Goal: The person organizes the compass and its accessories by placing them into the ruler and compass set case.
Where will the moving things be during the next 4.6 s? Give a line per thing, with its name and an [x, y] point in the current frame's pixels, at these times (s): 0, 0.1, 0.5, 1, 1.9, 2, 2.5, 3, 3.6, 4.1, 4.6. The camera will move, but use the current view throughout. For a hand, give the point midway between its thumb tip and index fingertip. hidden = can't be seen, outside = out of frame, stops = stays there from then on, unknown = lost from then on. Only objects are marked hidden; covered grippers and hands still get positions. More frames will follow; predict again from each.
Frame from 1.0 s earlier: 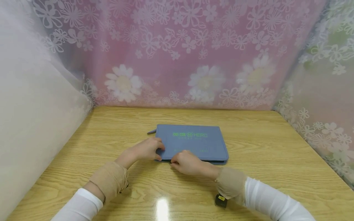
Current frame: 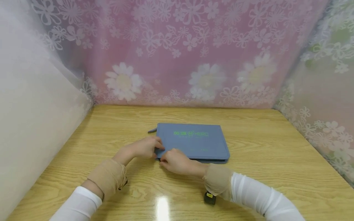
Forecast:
left hand: [164, 152] [164, 152] [165, 152] [165, 129] [168, 150] [169, 153] [176, 159] stops
right hand: [165, 165] [164, 165] [163, 165] [194, 166] [216, 143] [216, 140] [212, 132] [220, 160] [219, 164] [214, 169] [203, 169]

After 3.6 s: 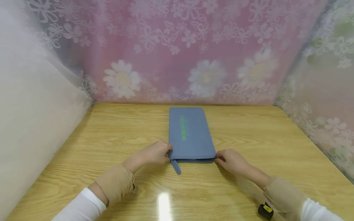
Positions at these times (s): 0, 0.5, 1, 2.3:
right hand: [218, 162] [213, 166] [202, 166] [188, 166]

